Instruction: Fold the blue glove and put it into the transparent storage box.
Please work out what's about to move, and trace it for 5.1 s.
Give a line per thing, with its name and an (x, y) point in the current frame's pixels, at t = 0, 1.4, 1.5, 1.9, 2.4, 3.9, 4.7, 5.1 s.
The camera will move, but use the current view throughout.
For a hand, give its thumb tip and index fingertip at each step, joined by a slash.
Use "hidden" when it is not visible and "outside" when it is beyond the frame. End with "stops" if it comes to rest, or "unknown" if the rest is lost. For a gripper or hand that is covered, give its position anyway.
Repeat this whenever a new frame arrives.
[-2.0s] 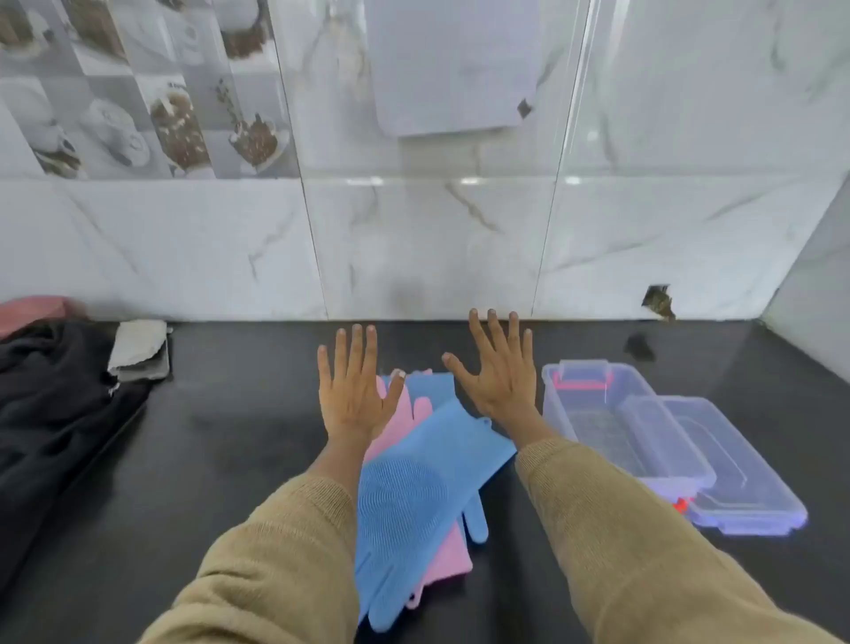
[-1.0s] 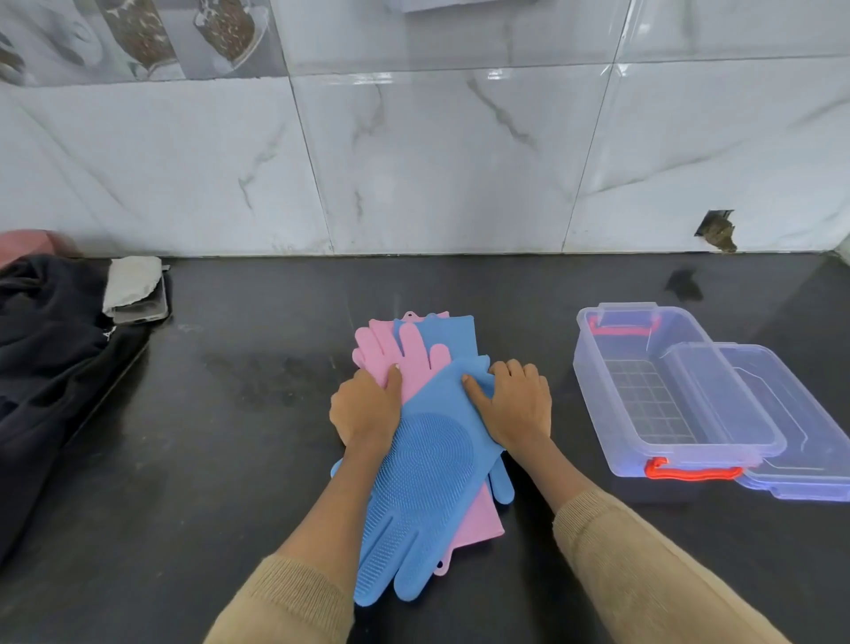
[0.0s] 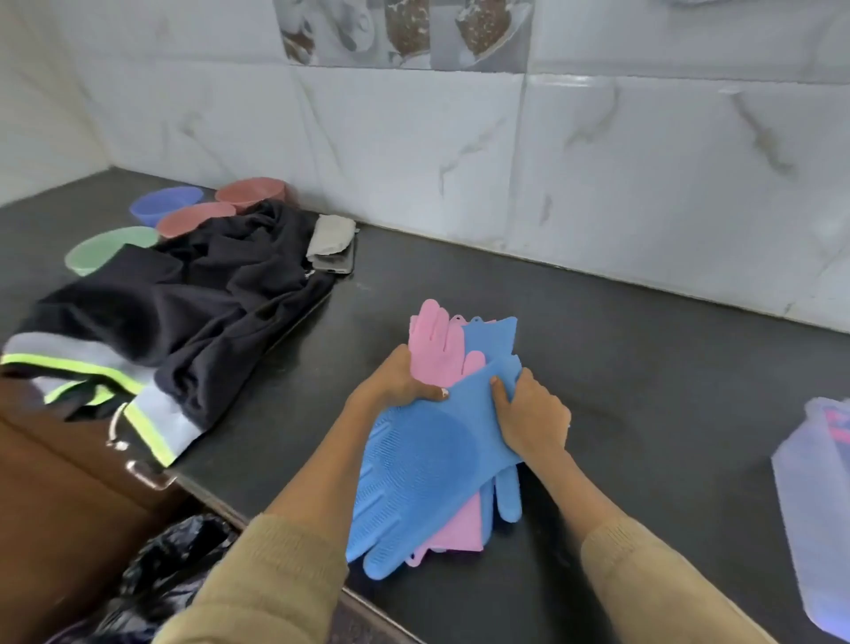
blue silicone glove: (432, 458) (576, 444) (585, 447) (568, 449) (542, 480) (530, 466) stops
blue silicone glove: (491, 340) (380, 391) (380, 391) (380, 391) (380, 391) (382, 359) (507, 383) (639, 398)
pink silicone glove: (440, 348) (305, 395) stops
left hand: (446, 395)/(439, 370) (572, 463)/(577, 421) (561, 456)/(581, 427) (508, 437)/(477, 435) (479, 413)/(481, 400) (363, 372)/(358, 402) (456, 418)/(468, 367) (576, 361)/(587, 381)
right hand: (500, 376)/(517, 394) (658, 499)/(651, 506) (681, 513)/(670, 537) (583, 406)/(593, 417) (569, 462)/(573, 471) (398, 363)/(385, 361) (531, 326)/(510, 327) (678, 339)/(684, 320)

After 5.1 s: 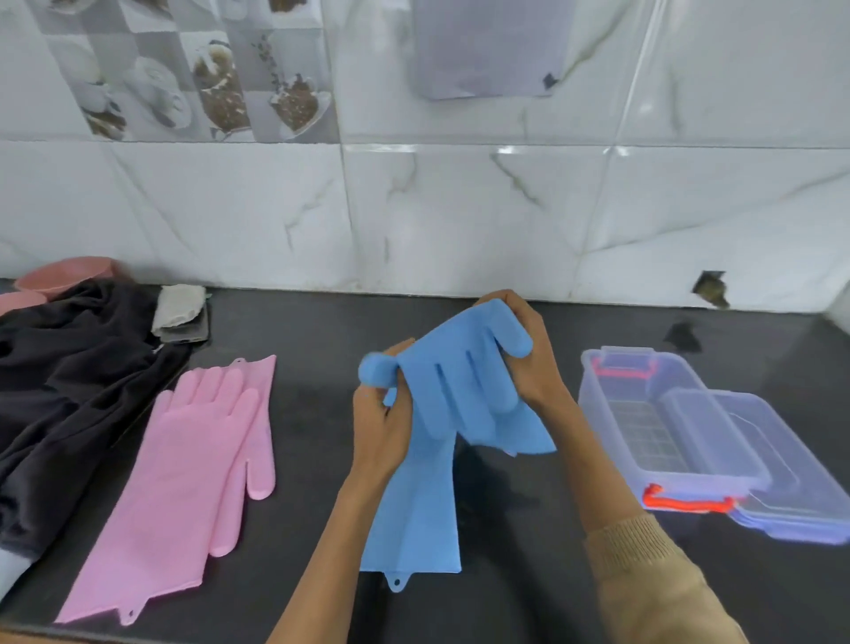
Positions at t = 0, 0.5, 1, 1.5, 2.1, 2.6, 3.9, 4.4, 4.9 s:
blue silicone glove: (418, 485) (418, 485) (418, 485) (418, 485) (418, 485) (418, 485) (438, 449) (540, 451) (531, 456)
blue silicone glove: (465, 378) (513, 484) (529, 466) (525, 464) (527, 466) (532, 462) (550, 552) stops
left hand: (417, 363)/(426, 376) (470, 417)/(467, 424) (475, 410)/(468, 430) (473, 416)/(472, 431) (478, 411)/(471, 429) (432, 393)/(427, 397) (410, 405)/(409, 383) (510, 421)/(510, 394) (474, 425)/(479, 444)
right hand: (481, 328)/(476, 313) (545, 429)/(545, 443) (550, 410)/(555, 428) (555, 420)/(556, 426) (556, 420)/(558, 425) (554, 403)/(555, 407) (464, 399)/(462, 387) (567, 418)/(566, 408) (567, 434)/(565, 446)

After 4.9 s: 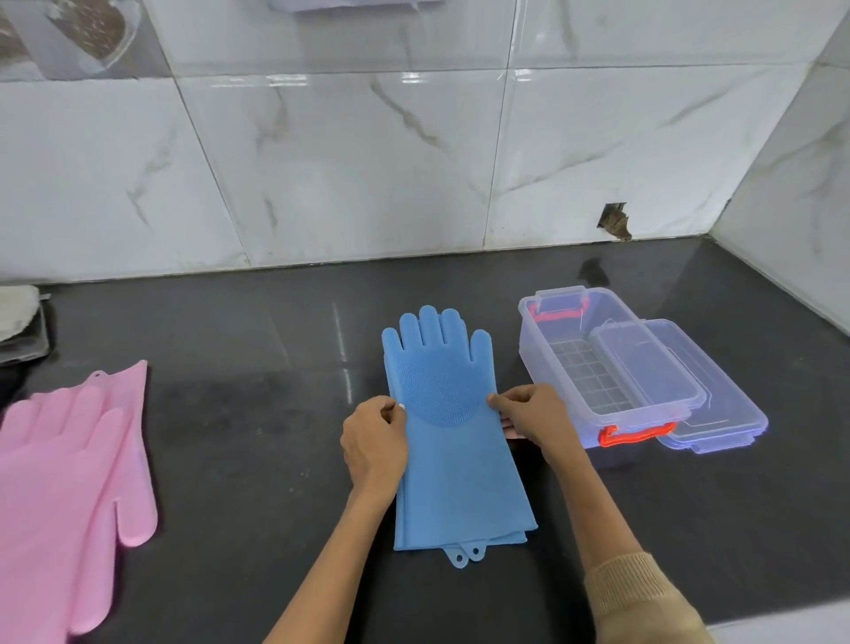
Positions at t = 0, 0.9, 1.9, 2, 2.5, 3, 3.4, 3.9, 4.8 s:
blue silicone glove: (450, 432) (445, 434) (402, 454) (403, 454) (402, 453) (397, 434) (386, 378) stops
left hand: (391, 404)/(399, 422) (403, 410)/(391, 428) (351, 448)/(362, 451) (337, 455)/(358, 459) (319, 478)/(356, 462) (364, 461)/(355, 462) (335, 406)/(331, 421) (350, 375)/(331, 394) (338, 377)/(340, 392)
right hand: (490, 394)/(489, 407) (479, 406)/(488, 403) (461, 434)/(450, 442) (459, 443)/(450, 444) (512, 468)/(458, 461) (451, 435)/(430, 425) (439, 373)/(449, 387) (438, 362)/(451, 376) (429, 348)/(453, 343)

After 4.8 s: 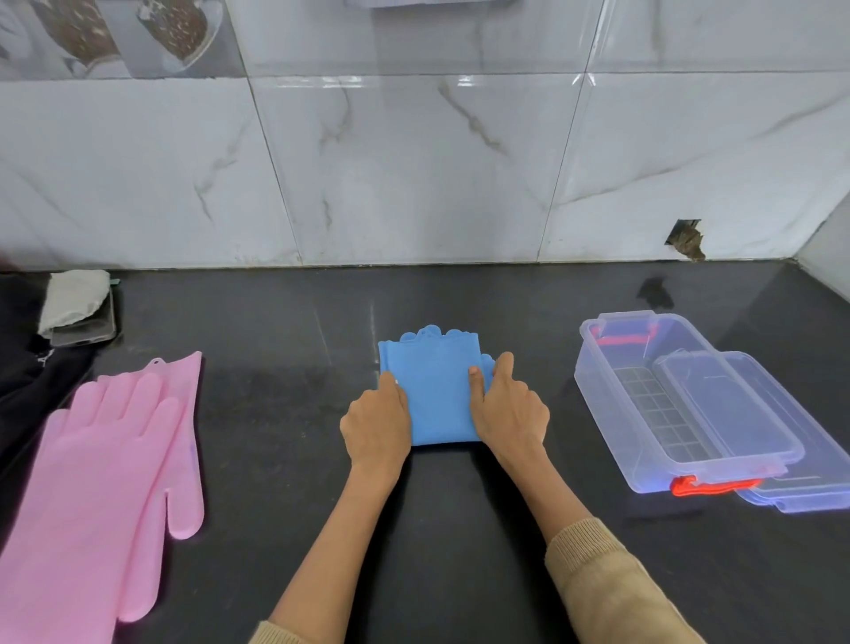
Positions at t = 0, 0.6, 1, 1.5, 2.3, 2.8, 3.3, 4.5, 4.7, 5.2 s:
blue silicone glove: (434, 388) (439, 385) (388, 414) (513, 346) (635, 365) (456, 365) (431, 378) (651, 418) stops
transparent storage box with red handles: (684, 404) (684, 404) (684, 404) (684, 404) (640, 433) (469, 436) (440, 391) (433, 394) (442, 394) (639, 418)
left hand: (384, 386)/(385, 401) (410, 378)/(401, 378) (343, 396)/(336, 386) (471, 321)/(470, 299) (610, 332)/(597, 326) (415, 345)/(413, 324) (430, 374)/(410, 321) (383, 366)/(406, 369) (390, 371)/(413, 374) (598, 385)/(614, 383)
right hand: (479, 364)/(504, 360) (463, 371)/(471, 377) (429, 382)/(431, 358) (585, 319)/(587, 290) (708, 339)/(703, 318) (499, 335)/(502, 312) (423, 367)/(421, 308) (463, 349)/(449, 355) (477, 352)/(461, 364) (701, 380)/(679, 391)

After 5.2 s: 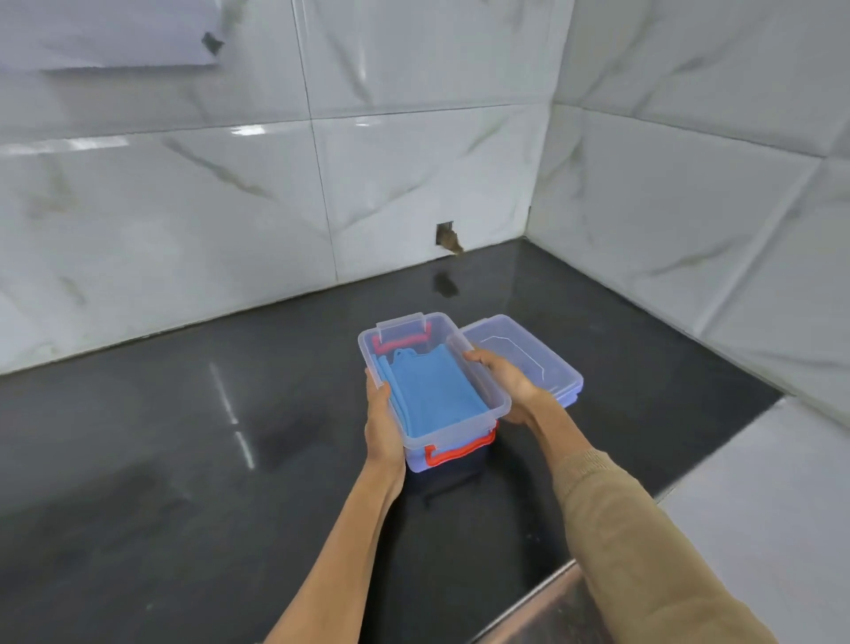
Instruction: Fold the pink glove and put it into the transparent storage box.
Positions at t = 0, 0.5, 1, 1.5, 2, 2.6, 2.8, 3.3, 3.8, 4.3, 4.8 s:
pink silicone glove: outside outside outside outside (157, 558) (266, 492) (217, 535) (200, 549) (240, 525) (364, 459) (381, 442)
transparent storage box with red handles: (433, 392) (483, 366) stops
left hand: (390, 378)/(408, 371) (70, 455)/(56, 433) outside outside (205, 512)/(233, 521) (220, 486)/(238, 500) (144, 579)/(168, 566) (92, 550)/(110, 563) (128, 532)/(153, 533) (288, 441)/(300, 447) (106, 522)/(104, 513)
right hand: (460, 347)/(453, 360) (271, 346)/(282, 318) outside outside (189, 494)/(170, 502) (207, 426)/(206, 386) (127, 534)/(139, 478) (244, 462)/(263, 442) (267, 455)/(263, 469) (387, 402)/(388, 401) (218, 458)/(209, 436)

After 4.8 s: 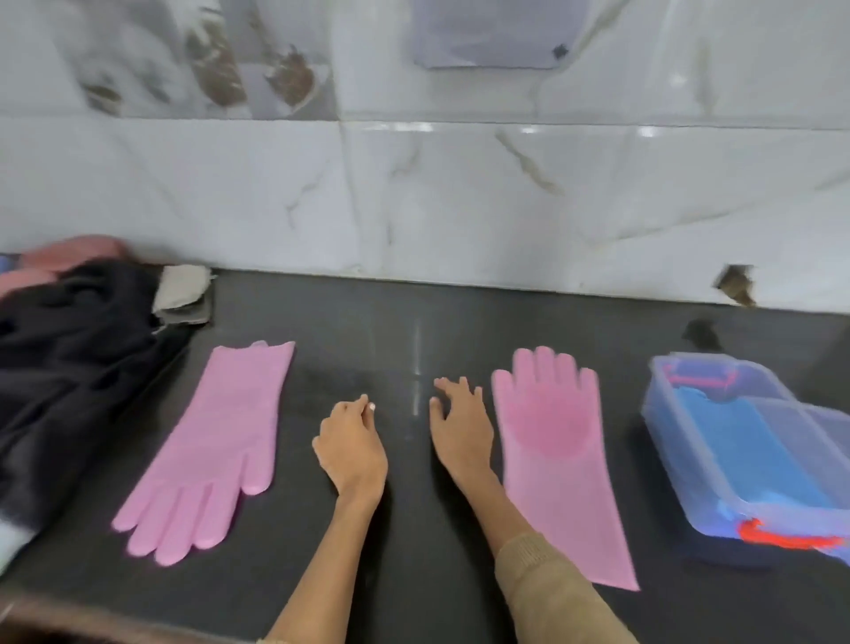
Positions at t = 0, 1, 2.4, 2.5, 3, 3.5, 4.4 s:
pink silicone glove: (560, 465) (560, 465) (560, 465) (560, 465) (560, 465) (554, 467) (490, 417)
pink silicone glove: (219, 445) (187, 426) (421, 457) (423, 454) (419, 449) (422, 457) (422, 457)
left hand: (362, 403)/(360, 396) (197, 428)/(239, 438) (410, 409)/(415, 396) (416, 405)/(419, 394) (380, 419)/(384, 408) (517, 430)/(504, 434) (438, 353)/(464, 347)
right hand: (438, 398)/(437, 378) (238, 367)/(241, 362) (482, 443)/(486, 442) (473, 428)/(481, 442) (468, 422)/(470, 433) (593, 423)/(606, 425) (536, 362)/(525, 346)

